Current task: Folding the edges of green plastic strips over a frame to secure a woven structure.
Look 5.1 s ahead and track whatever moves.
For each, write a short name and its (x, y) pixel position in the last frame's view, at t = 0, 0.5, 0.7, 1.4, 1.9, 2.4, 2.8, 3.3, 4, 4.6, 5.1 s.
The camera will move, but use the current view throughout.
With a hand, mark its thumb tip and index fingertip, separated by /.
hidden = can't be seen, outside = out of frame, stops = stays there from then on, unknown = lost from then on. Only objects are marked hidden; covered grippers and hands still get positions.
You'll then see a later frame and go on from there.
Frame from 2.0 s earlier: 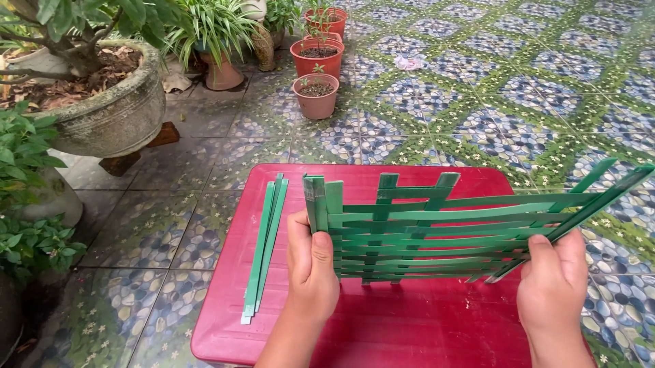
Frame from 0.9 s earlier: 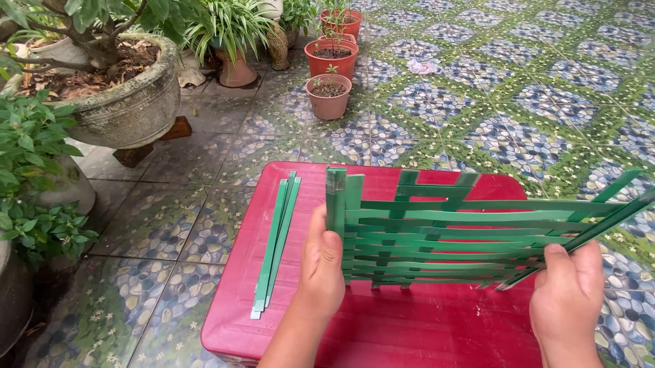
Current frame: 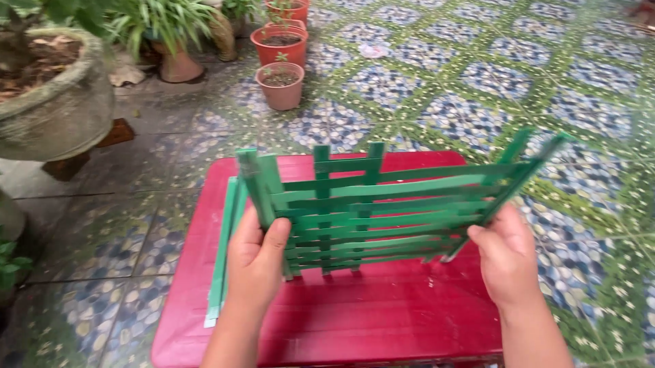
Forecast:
woven green plastic strip panel: (377, 217) (374, 215) (363, 215) (306, 235) (286, 236) (289, 237) (294, 240) (348, 208) (355, 227) (340, 219) (274, 170)
folded green plastic edge strip: (501, 201) (500, 197) (485, 197) (417, 218) (412, 228) (418, 230) (418, 259) (433, 254) (427, 247) (425, 232) (455, 204)
left hand: (283, 221)/(286, 197) (287, 220)/(286, 199) (282, 214)/(282, 195) (220, 203)/(270, 210) (260, 233)/(286, 233) (273, 250)/(295, 246) (290, 234)/(322, 224) (310, 250)/(341, 226) (369, 259)/(377, 249) (363, 259)/(369, 244) (354, 257)/(347, 226)
right hand: (472, 228)/(473, 196) (463, 238)/(451, 220) (459, 236)/(445, 217) (410, 232)/(396, 218) (421, 230)/(415, 219) (433, 232)/(422, 221) (393, 241)/(384, 233) (411, 231)/(412, 218) (414, 237)/(409, 221) (423, 242)/(410, 227) (423, 245)/(409, 230)

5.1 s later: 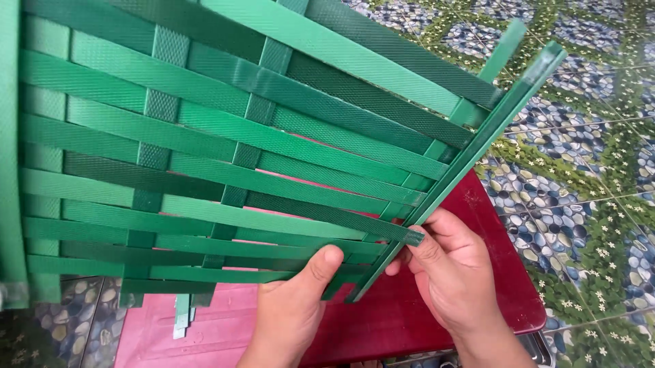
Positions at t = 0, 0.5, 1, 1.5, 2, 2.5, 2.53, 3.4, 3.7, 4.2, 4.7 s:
woven green plastic strip panel: (230, 153) (208, 148) (223, 146) (226, 145) (231, 149) (238, 157) (239, 157) (236, 160) (238, 161) (234, 161) (228, 160)
folded green plastic edge strip: (448, 182) (448, 185) (445, 186) (450, 189) (457, 200) (464, 207) (464, 207) (462, 206) (464, 207) (463, 207) (468, 208)
left hand: (333, 252)/(325, 214) (319, 245)/(300, 208) (321, 247)/(300, 206) (323, 250)/(301, 205) (331, 252)/(310, 212) (342, 257)/(331, 221) (341, 257)/(330, 221) (339, 260)/(326, 224) (341, 261)/(331, 226) (337, 259)/(324, 223) (335, 263)/(315, 223)

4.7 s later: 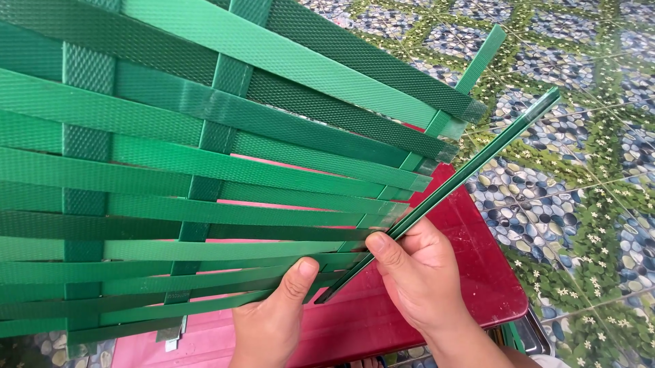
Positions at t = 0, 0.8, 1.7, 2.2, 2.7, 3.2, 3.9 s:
woven green plastic strip panel: (200, 174) (202, 175) (192, 175) (189, 172) (190, 172) (185, 169) (204, 176)
left hand: (309, 265)/(289, 228) (311, 262)/(299, 235) (302, 261)/(281, 227) (298, 259)/(275, 220) (296, 259)/(277, 223) (291, 261)/(262, 224) (297, 264)/(288, 235)
right hand: (374, 240)/(368, 206) (381, 246)/(369, 207) (376, 243)/(359, 210) (378, 240)/(365, 218) (379, 241)/(365, 217) (373, 246)/(360, 217) (374, 247)/(363, 222)

